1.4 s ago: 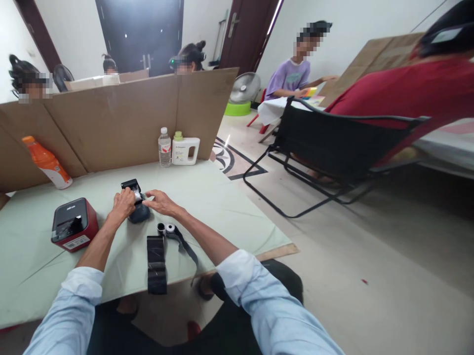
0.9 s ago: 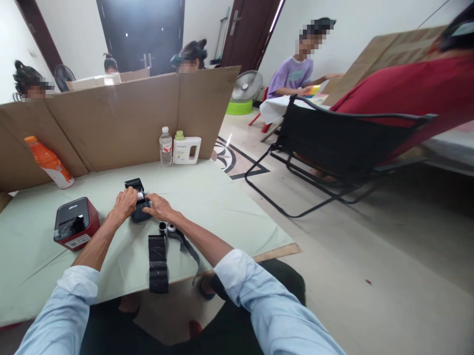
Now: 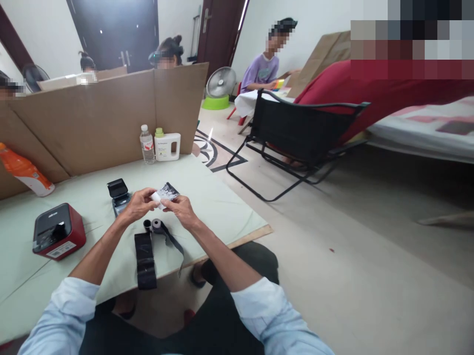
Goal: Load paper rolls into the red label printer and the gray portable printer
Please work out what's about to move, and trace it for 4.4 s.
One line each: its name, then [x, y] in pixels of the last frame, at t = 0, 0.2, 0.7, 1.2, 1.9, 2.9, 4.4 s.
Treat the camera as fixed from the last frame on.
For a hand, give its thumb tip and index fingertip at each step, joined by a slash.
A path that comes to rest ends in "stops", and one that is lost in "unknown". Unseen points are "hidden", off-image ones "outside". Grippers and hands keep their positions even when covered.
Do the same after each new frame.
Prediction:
white paper roll with printed tail: [157, 198] [169, 208] [166, 218] [166, 221] [163, 227] stops
small black paper roll: [147, 226] [147, 226] [147, 226] [147, 226] [147, 226] [142, 230] [134, 226]
wide black paper strip: [145, 260] [145, 260] [145, 260] [145, 260] [145, 264] [133, 271] [133, 271]
left hand: [159, 203]/[161, 195] [166, 211]/[172, 208] [162, 221]/[174, 222] [162, 222]/[171, 218] [138, 246]/[141, 241] [134, 232]/[143, 224] [126, 231]/[132, 224]
right hand: [160, 199]/[160, 199] [175, 210]/[176, 213] [176, 231]/[175, 236] [171, 242]/[167, 238] [177, 239]/[175, 233] [175, 233]/[173, 227] [144, 230]/[141, 226]

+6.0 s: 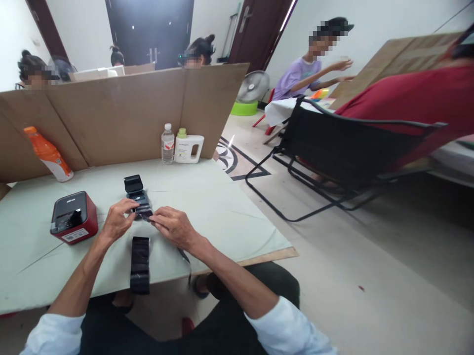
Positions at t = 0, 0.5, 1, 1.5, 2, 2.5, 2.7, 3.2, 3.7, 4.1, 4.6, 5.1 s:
left hand: [134, 212]/[142, 207] [130, 200]/[136, 195] [130, 201]/[136, 199] [131, 192]/[126, 178] [131, 210]/[133, 197] [137, 219]/[133, 198] stops
right hand: [153, 222]/[146, 223] [143, 207]/[142, 209] [141, 208]/[141, 210] [140, 210]/[141, 212] [140, 215]/[142, 217] [146, 217]/[142, 198] [148, 217]/[141, 198] [146, 216]/[141, 194] [148, 214]/[141, 197] [145, 215]/[141, 194] stops

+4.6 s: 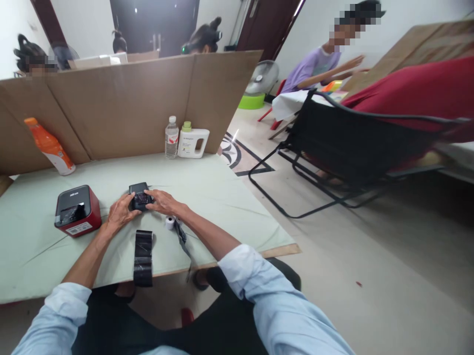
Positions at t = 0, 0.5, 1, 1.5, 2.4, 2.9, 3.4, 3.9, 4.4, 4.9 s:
gray portable printer: [140, 197] [139, 196] [145, 191] [178, 188] [182, 191] stops
white paper roll with printed tail: [178, 222] [178, 222] [178, 222] [178, 222] [177, 221] [167, 227] stops
white paper roll with printed tail: [170, 223] [170, 223] [170, 223] [170, 223] [169, 222] [159, 227] stops
left hand: [138, 210]/[135, 193] [138, 210]/[134, 191] [143, 205]/[141, 186] [173, 203]/[174, 182] [164, 228]/[170, 227] [154, 233]/[163, 226] [156, 210]/[173, 197] [161, 203]/[176, 192] [172, 198]/[178, 185] [176, 183]/[182, 179]
right hand: [147, 206]/[143, 191] [146, 207]/[143, 189] [150, 199]/[147, 187] [183, 194]/[182, 181] [176, 227]/[169, 216] [171, 231]/[165, 220] [188, 208]/[191, 193] [187, 204]/[188, 190] stops

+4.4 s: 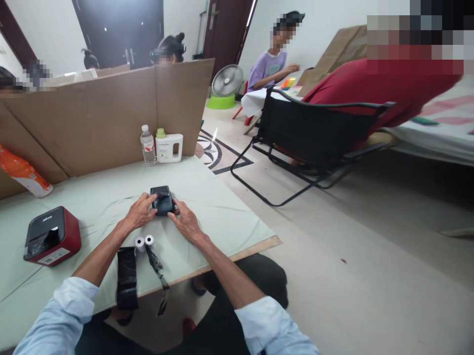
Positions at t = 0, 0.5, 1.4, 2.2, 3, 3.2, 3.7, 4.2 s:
left hand: [154, 210]/[159, 197] [157, 195]/[162, 190] [162, 209]/[164, 201] [159, 204]/[159, 206] [157, 203]/[159, 204] stops
right hand: [170, 213]/[170, 198] [170, 213]/[170, 197] [171, 215]/[170, 202] [170, 213]/[170, 197] [165, 201]/[160, 201] stops

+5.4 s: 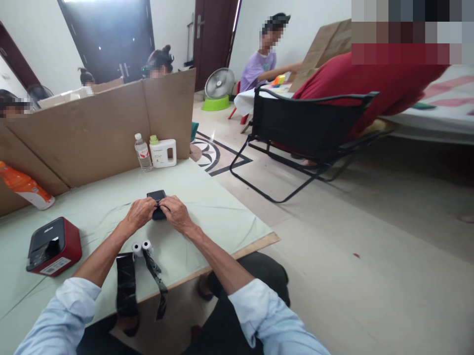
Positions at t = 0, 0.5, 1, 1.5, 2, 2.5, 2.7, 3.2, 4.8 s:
left hand: [154, 207]/[156, 210] [159, 214]/[160, 208] [159, 216]/[159, 208] [150, 220]/[156, 209] [76, 250]/[71, 236] [69, 260]/[45, 249] [68, 263]/[49, 252] [67, 264]/[51, 252] [58, 265]/[45, 251]
right hand: [162, 205]/[157, 208] [166, 207]/[159, 209] [167, 209]/[160, 210] [176, 201]/[175, 209] [180, 200]/[180, 213] stops

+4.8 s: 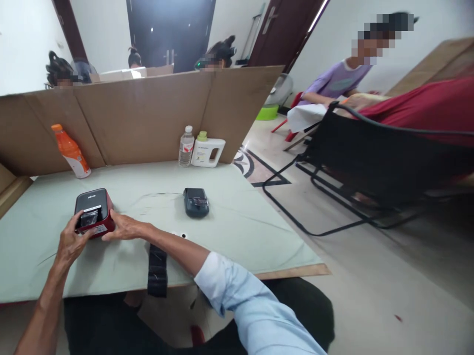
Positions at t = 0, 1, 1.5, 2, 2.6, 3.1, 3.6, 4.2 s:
red and black label printer: [94, 213] [156, 200] stops
left hand: [95, 227]/[83, 211] [154, 215]/[146, 196] [150, 214]/[142, 192] [149, 214]/[141, 192] [147, 215]/[143, 195] [147, 215]/[147, 198] stops

